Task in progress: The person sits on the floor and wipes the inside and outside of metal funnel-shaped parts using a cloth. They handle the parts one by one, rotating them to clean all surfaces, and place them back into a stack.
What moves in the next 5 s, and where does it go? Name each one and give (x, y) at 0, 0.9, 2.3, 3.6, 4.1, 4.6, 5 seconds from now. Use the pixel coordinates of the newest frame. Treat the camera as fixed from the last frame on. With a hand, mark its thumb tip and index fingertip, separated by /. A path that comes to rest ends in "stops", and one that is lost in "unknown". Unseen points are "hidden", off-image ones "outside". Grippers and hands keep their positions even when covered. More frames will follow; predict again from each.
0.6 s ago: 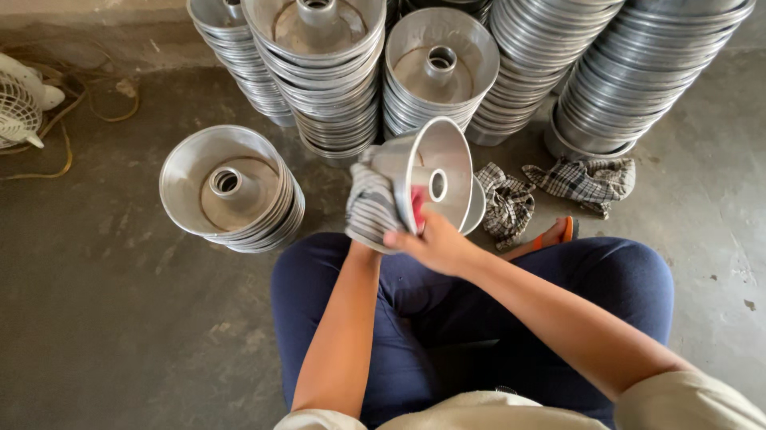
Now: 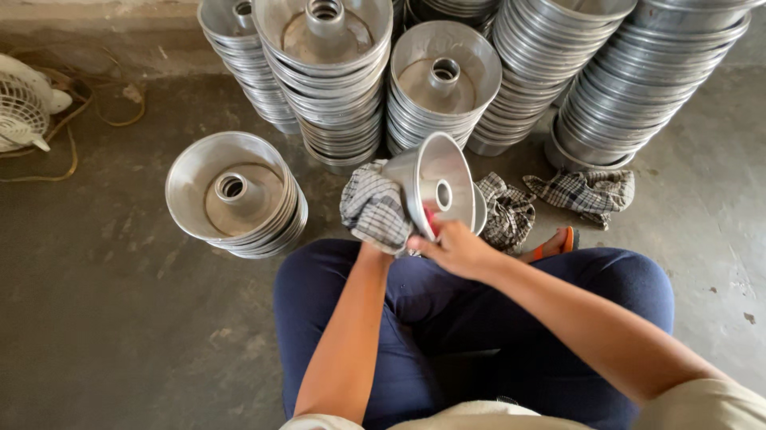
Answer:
metal tube cake pan: (431, 189) (429, 192) (448, 196) (432, 194) (432, 192) (426, 199) (435, 202)
gray checkered cloth: (375, 209) (385, 219) (410, 229) (382, 215) (376, 213) (374, 220) (387, 217)
red rag: (431, 221) (433, 207) hidden hidden hidden (433, 233) (453, 166)
left hand: (400, 192)/(404, 180) (407, 203)/(414, 195) (424, 216)/(431, 210) (403, 204)/(412, 199) (415, 207)/(416, 197) (407, 193)/(407, 185) (419, 193)/(420, 183)
right hand: (411, 236)/(416, 227) (409, 222)/(410, 217) (433, 182)/(422, 190) (422, 220)/(423, 210) (416, 226)/(417, 210) (443, 243)/(432, 236) (449, 219)/(436, 191)

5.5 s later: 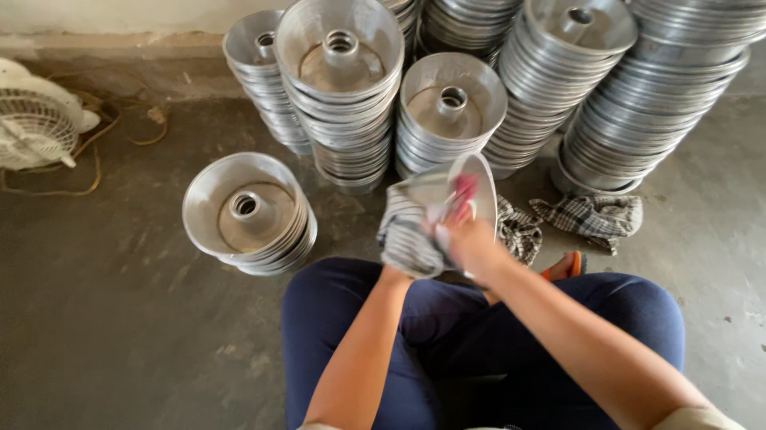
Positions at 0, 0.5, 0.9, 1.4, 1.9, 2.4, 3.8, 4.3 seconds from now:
metal tube cake pan: (452, 209) (456, 195) (439, 199) (235, 192) (242, 204) stops
metal tube cake pan: (452, 100) (452, 100) (452, 100) (452, 100) (452, 100) (452, 99) (459, 115) (455, 109)
gray checkered cloth: (409, 236) (383, 235) (368, 234) (406, 219) (402, 226) (407, 151) (413, 167) (408, 168)
red rag: (461, 197) (527, 162) (518, 166) (252, 219) (438, 108) (505, 114) (510, 152) (513, 131)
left hand: (436, 227)/(436, 216) (424, 208)/(426, 201) (415, 199)/(416, 193) (418, 205)/(422, 200) (424, 199)/(426, 195) (418, 137)/(411, 139) (413, 127)/(405, 124) (404, 125)/(397, 124)
right hand: (442, 215)/(443, 210) (506, 173)/(491, 164) (491, 167)/(484, 153) (264, 233)/(238, 230) (431, 123)/(440, 110) (489, 124)/(517, 120) (499, 137)/(517, 119) (502, 120)/(517, 113)

